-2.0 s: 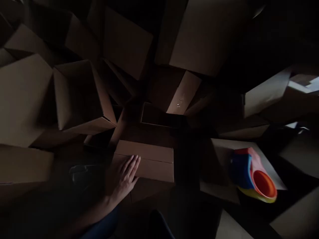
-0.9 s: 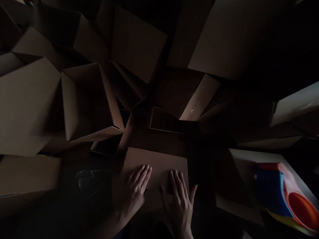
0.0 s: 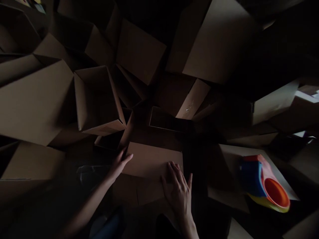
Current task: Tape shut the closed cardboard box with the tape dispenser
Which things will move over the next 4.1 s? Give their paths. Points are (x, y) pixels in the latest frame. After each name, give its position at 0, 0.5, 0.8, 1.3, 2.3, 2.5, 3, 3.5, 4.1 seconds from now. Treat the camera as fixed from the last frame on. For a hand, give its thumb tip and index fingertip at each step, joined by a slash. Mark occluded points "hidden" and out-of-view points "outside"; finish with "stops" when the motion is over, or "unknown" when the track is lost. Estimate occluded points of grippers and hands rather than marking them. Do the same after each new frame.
blue and orange tape dispenser: (262, 182) (262, 182) (262, 182) (262, 182) (231, 152) (188, 147) (158, 157) (159, 156) (159, 155)
left hand: (133, 153)/(130, 147) (132, 155)/(132, 149) (132, 153)/(132, 146) (154, 182)/(157, 163) (151, 178)/(157, 161) (152, 179)/(157, 161) (153, 179)/(154, 166) (152, 177)/(154, 164) (146, 170)/(150, 165)
right hand: (165, 177)/(169, 163) (164, 177)/(170, 163) (163, 175)/(170, 162) (165, 177)/(169, 163) (239, 163)/(236, 160) (208, 152)/(203, 152) (165, 138)/(169, 148) unknown

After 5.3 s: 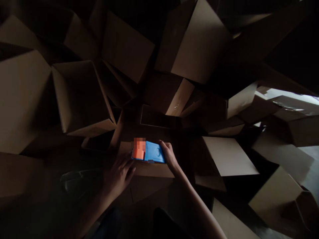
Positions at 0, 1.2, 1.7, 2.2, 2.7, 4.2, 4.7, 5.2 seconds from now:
blue and orange tape dispenser: (149, 152) hidden hidden (148, 153) (148, 152) (161, 152) (161, 153) (168, 155)
left hand: (134, 167)/(136, 160) (130, 151)/(126, 161) (130, 150)/(127, 162) (131, 152)/(127, 162) (135, 155)/(128, 162) (82, 148)/(70, 159) (82, 155)/(74, 165) (97, 154)/(87, 161)

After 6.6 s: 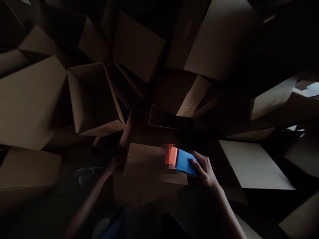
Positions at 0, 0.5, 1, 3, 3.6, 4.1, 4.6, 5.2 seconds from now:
left hand: (128, 156)/(126, 159) (128, 152)/(127, 150) unknown

